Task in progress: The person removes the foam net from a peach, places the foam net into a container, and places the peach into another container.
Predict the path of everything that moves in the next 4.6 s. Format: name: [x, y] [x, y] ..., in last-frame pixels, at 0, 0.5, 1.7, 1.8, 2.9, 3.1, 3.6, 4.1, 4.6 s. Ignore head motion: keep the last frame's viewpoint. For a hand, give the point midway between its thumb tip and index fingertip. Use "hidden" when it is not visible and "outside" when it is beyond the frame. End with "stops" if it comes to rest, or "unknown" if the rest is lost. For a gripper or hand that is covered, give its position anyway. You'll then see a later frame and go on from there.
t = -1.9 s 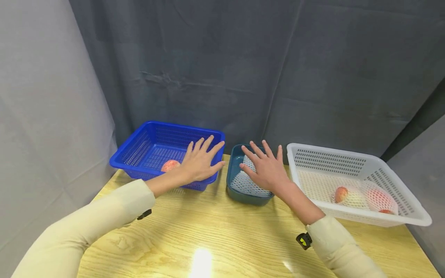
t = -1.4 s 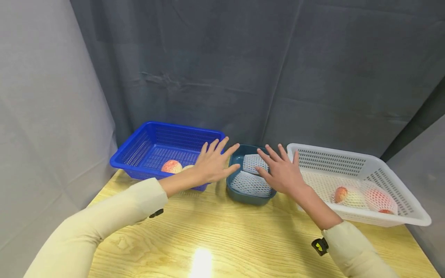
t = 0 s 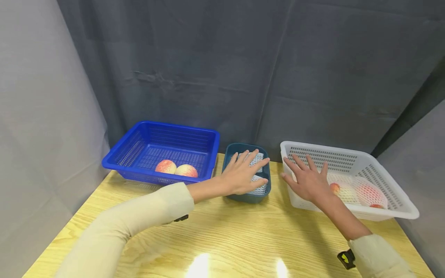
right hand: [288, 166] [298, 169] [319, 177] [320, 178] [334, 181] [336, 179] [340, 184] [339, 191] [334, 190]

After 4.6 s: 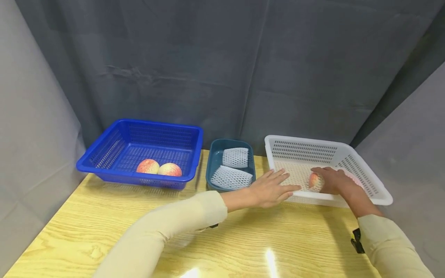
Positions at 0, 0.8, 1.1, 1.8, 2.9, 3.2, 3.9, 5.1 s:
yellow-red peach: [319, 181] [317, 179] [317, 177] [317, 169] [303, 162] [298, 161] [287, 160] [260, 162]
white foam net: [323, 182] [321, 180] [320, 179] [319, 173] [306, 165] [302, 164] [291, 163] [263, 165]
right hand: [316, 182] [312, 179] [312, 176] [311, 170] [302, 163] [298, 161] [288, 161] [260, 164]

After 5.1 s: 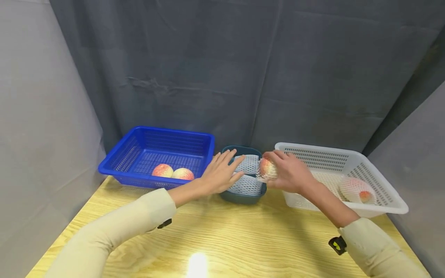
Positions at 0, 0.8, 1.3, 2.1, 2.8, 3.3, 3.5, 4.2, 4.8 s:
yellow-red peach: [270, 168] [260, 182] [260, 194] [255, 214] [250, 220] [250, 222] [249, 222] [248, 224] [250, 227]
white foam net: [273, 171] [264, 185] [263, 197] [259, 216] [254, 223] [253, 224] [252, 223] [253, 225] [257, 228]
left hand: [250, 164] [251, 179] [250, 185] [247, 196] [244, 211] [242, 212] [242, 213] [239, 214] [230, 214]
right hand: [270, 170] [262, 183] [261, 194] [257, 212] [253, 219] [252, 219] [252, 219] [254, 219] [260, 226]

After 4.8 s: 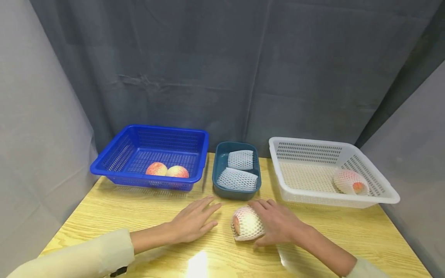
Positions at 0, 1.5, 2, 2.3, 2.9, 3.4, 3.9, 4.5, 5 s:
yellow-red peach: [245, 222] [245, 222] [245, 222] [245, 223] [245, 222] [245, 208] [243, 203] [239, 203] [236, 204]
white foam net: [251, 223] [251, 223] [251, 223] [250, 224] [249, 223] [249, 210] [246, 206] [244, 204] [241, 205]
left hand: [226, 210] [214, 210] [225, 208] [229, 206] [230, 198] [230, 194] [238, 202] stops
right hand: [256, 222] [276, 222] [259, 221] [252, 221] [251, 219] [252, 208] [249, 203] [245, 201] [243, 202]

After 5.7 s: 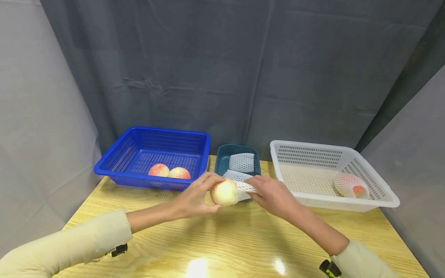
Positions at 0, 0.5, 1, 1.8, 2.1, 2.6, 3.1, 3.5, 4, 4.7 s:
yellow-red peach: [224, 192] [212, 182] [205, 179] [194, 168] [188, 164] [173, 155] [163, 153] [155, 152] [149, 155] [143, 157]
white foam net: [245, 189] [246, 173] [242, 166] [236, 172] [239, 176] stops
left hand: [230, 193] [218, 184] [212, 180] [201, 170] [196, 165] [181, 157] [171, 153] [164, 152] [158, 153] [151, 155]
right hand: [252, 188] [255, 174] [252, 167] [244, 172] [240, 180] [236, 183] [233, 176] [221, 174] [207, 175] [198, 178]

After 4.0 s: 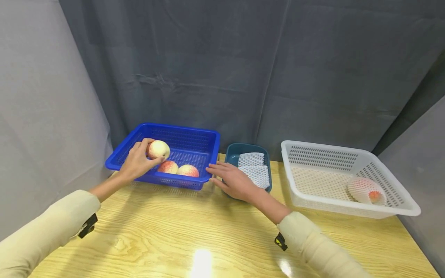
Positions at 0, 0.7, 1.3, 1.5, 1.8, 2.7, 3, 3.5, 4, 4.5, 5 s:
yellow-red peach: [159, 151] [152, 154] [150, 161] [151, 161] [150, 163] [150, 166] [150, 166] [150, 166] [150, 166] hidden hidden
left hand: [168, 150] [161, 151] [160, 156] [161, 158] [160, 159] [160, 163] [160, 163] [161, 162] [162, 153] [175, 146] [190, 145]
right hand: [215, 174] [207, 176] [204, 177] unknown

